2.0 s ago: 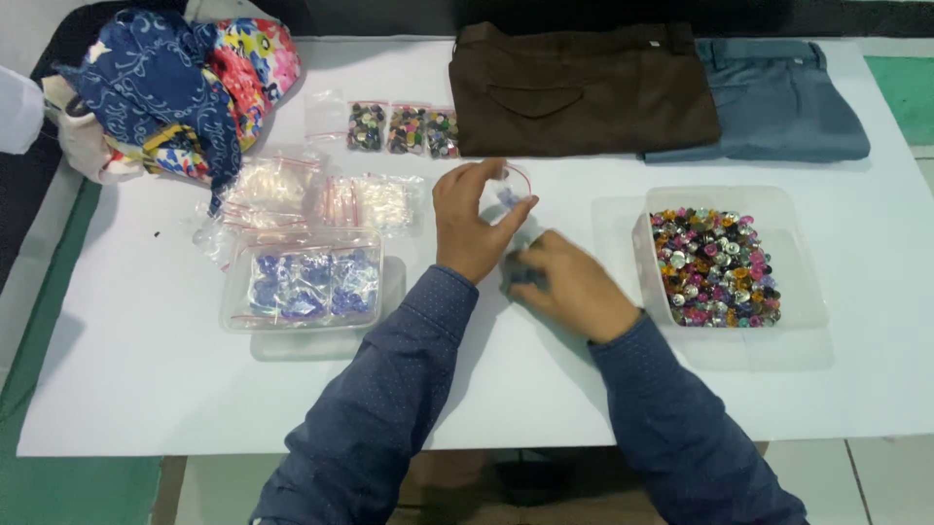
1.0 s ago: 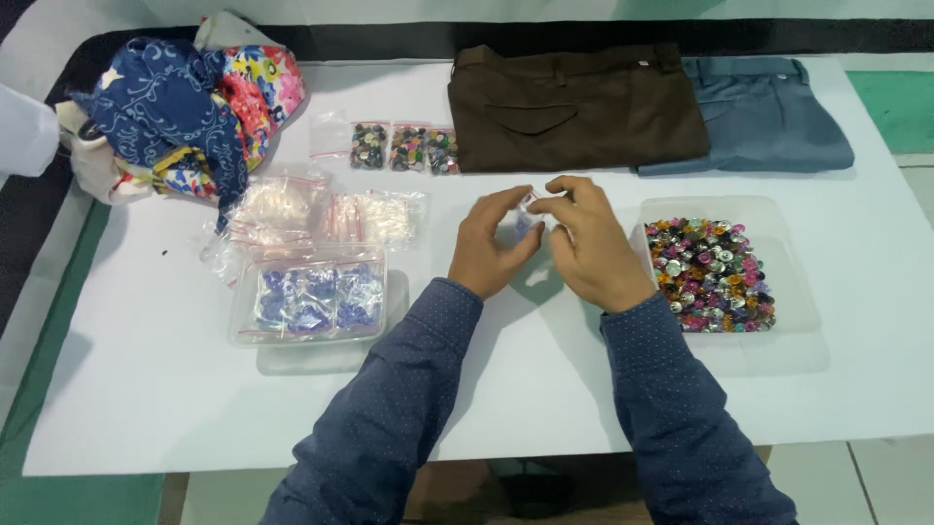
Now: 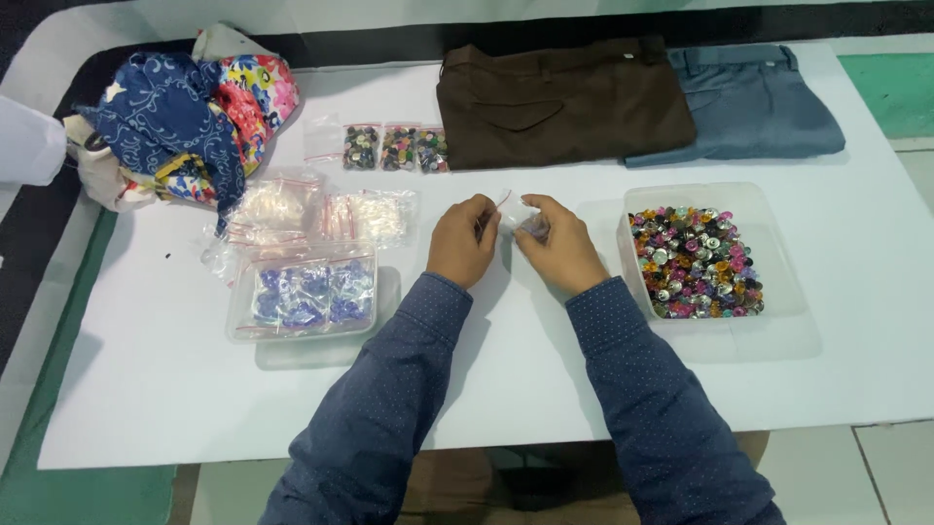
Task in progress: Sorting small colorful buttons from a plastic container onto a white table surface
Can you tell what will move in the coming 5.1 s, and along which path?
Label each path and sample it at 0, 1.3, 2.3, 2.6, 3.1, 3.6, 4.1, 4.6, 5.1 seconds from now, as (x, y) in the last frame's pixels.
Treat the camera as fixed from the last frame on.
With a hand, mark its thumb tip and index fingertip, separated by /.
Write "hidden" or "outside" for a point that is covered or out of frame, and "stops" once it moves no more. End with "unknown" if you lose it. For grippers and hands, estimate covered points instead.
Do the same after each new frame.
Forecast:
small clear zip bag of blue buttons: (521, 219) (515, 255) (270, 282) (265, 287) (272, 292) stops
left hand: (496, 215)/(493, 218) (501, 248)/(496, 240) (240, 313)/(221, 306) (265, 319)/(251, 325) (258, 327)/(238, 311) (497, 357)/(488, 322) (645, 302)/(656, 272) (676, 270)/(684, 246) (688, 246)/(705, 220)
right hand: (521, 233)/(526, 201) (512, 244)/(502, 210) (246, 265)/(235, 236) (230, 274)/(225, 265) (308, 241)/(273, 236) (515, 324)/(512, 305) (745, 286)/(735, 258) (734, 287)/(727, 269) (781, 241)/(768, 224)

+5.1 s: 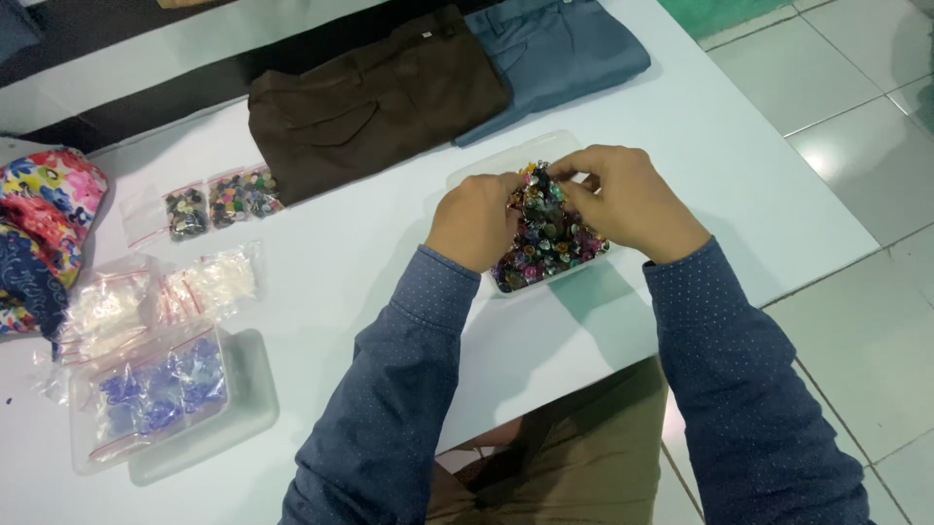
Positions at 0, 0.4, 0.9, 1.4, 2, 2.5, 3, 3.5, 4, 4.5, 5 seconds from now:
left hand: (508, 212)/(517, 181) (510, 221)/(517, 201) (477, 215)/(492, 195) (477, 211)/(504, 188) (467, 199)/(490, 186) (466, 214)/(482, 197) (468, 203)/(486, 188) (484, 208)/(507, 187) (472, 209)/(496, 194) (474, 220)/(494, 195) (500, 237)/(492, 204)
right hand: (566, 186)/(555, 171) (564, 225)/(549, 211) (553, 256)/(548, 263) (550, 211)/(534, 196) (550, 216)/(545, 213) (543, 209)/(534, 202) (540, 199)/(528, 183) (543, 191)/(530, 172) (546, 208)/(532, 192) (544, 201)/(533, 182) (556, 216)/(537, 188)

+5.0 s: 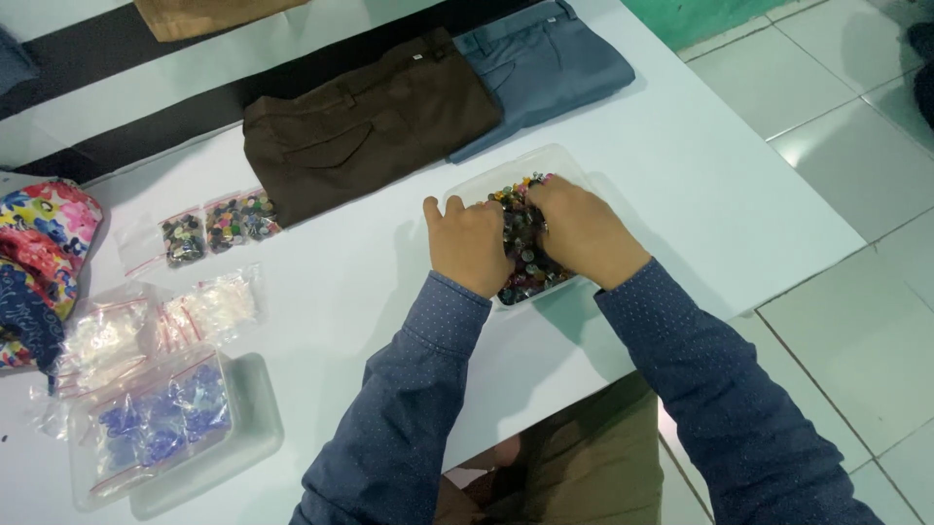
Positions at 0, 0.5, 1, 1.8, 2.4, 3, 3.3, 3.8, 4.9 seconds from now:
left hand: (498, 250)/(490, 218) (477, 229)/(483, 213) (501, 246)/(511, 241) (489, 235)/(502, 218) (483, 221)/(501, 199) (495, 237)/(507, 227) (484, 220)/(489, 214) (491, 247)/(482, 215) (479, 237)/(481, 220)
right hand: (553, 227)/(532, 201) (545, 245)/(532, 227) (572, 228)/(567, 225) (547, 231)/(531, 225) (556, 223)/(544, 214) (554, 218)/(543, 206) (571, 224)/(559, 221) (559, 240)/(556, 225) (567, 194)/(533, 181)

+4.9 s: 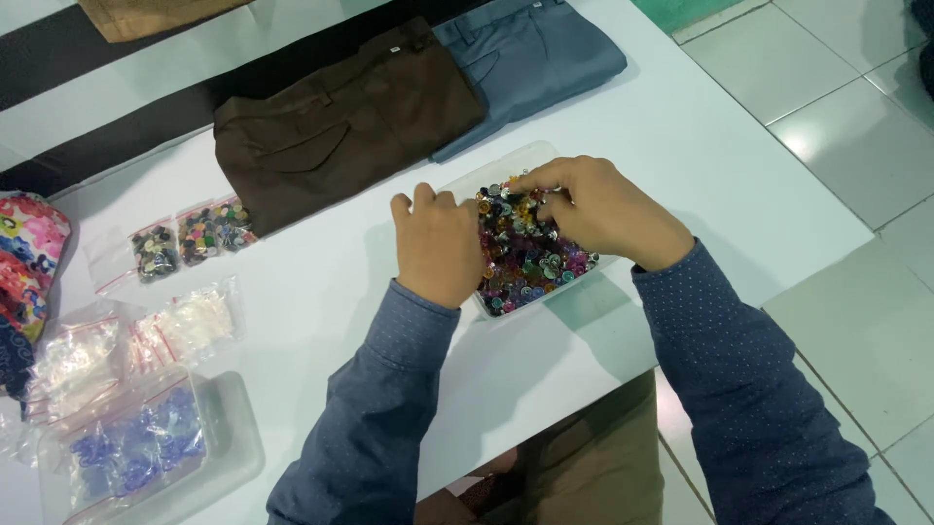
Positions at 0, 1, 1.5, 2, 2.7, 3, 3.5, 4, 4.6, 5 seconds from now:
left hand: (465, 241)/(466, 223) (436, 229)/(457, 208) (456, 235)/(472, 214) (466, 229)/(483, 210) (480, 216)/(494, 202) (457, 212)/(474, 197) (438, 204)/(457, 190) (447, 209)/(461, 197) (466, 213)/(477, 196) (501, 222)/(507, 196)
right hand: (555, 196)/(519, 182) (513, 218)/(504, 198) (540, 211)/(528, 190) (524, 243)/(510, 227) (537, 197)/(529, 190) (501, 244)/(492, 224) (465, 269)/(455, 255) (489, 245)/(489, 229) (504, 226)/(502, 207) (515, 209)/(505, 214)

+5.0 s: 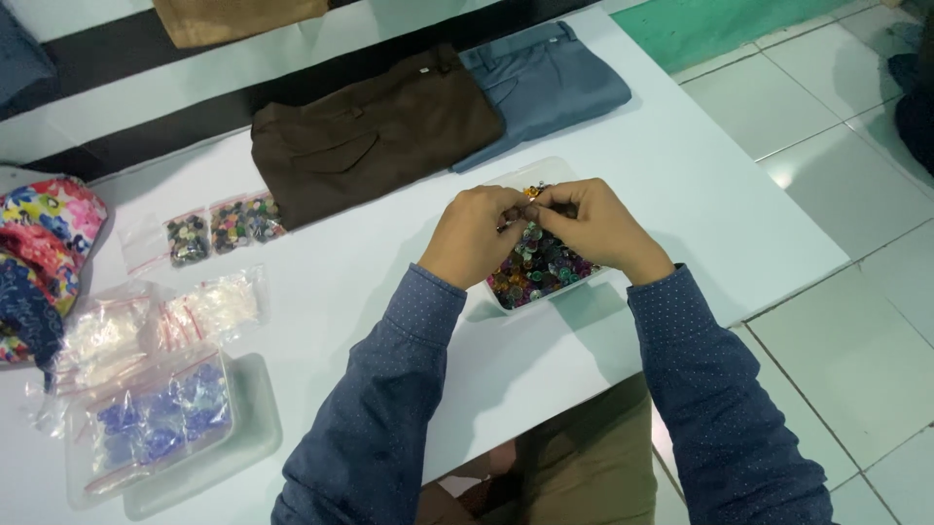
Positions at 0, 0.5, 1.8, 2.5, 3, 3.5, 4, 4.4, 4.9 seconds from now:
left hand: (520, 224)/(526, 202) (502, 221)/(508, 214) (526, 224)/(530, 208) (351, 285)/(358, 271) (356, 286)/(361, 266) (384, 275)/(390, 254) (563, 254)/(580, 212) (527, 260)/(533, 243) (491, 234)/(499, 217)
right hand: (533, 213)/(523, 218) (544, 245)/(529, 223) (542, 229)/(533, 214) (373, 289)/(363, 279) (375, 281)/(367, 266) (407, 303)/(396, 288) (604, 229)/(594, 224) (610, 233)/(600, 220) (530, 247)/(523, 227)

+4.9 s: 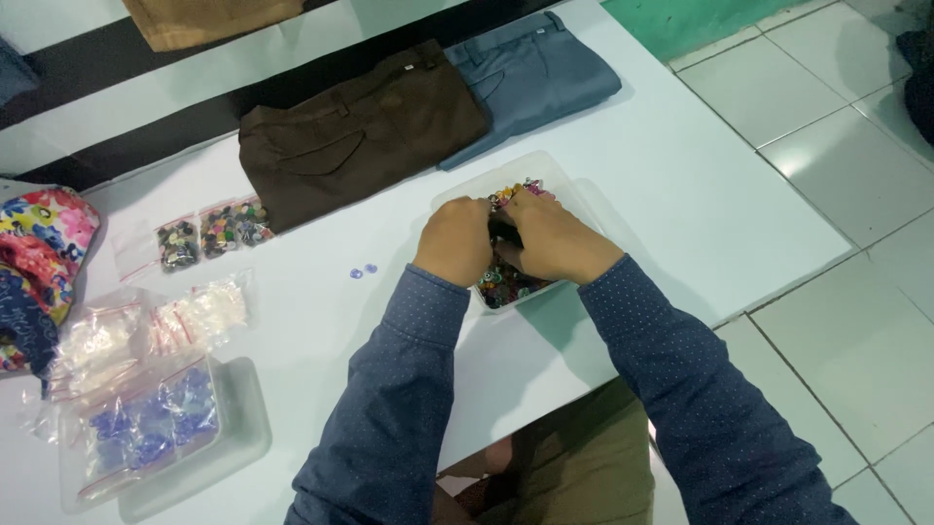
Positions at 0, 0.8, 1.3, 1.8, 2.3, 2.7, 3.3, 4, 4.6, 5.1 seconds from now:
left hand: (473, 234)/(483, 216) (456, 204)/(471, 185) (447, 212)/(467, 189) (468, 218)/(485, 198) (470, 213)/(490, 199) (463, 198)/(485, 184) (502, 212)/(506, 185) (490, 253)/(491, 249) (476, 244)/(480, 237) (494, 262)/(496, 257)
right hand: (512, 247)/(506, 226) (474, 243)/(484, 226) (532, 215)/(522, 210) (535, 218)/(525, 214) (521, 209)/(503, 203) (520, 207)/(512, 208) (522, 196)/(517, 194) (538, 228)/(504, 228) (553, 206)/(523, 188) (536, 221)/(514, 219)

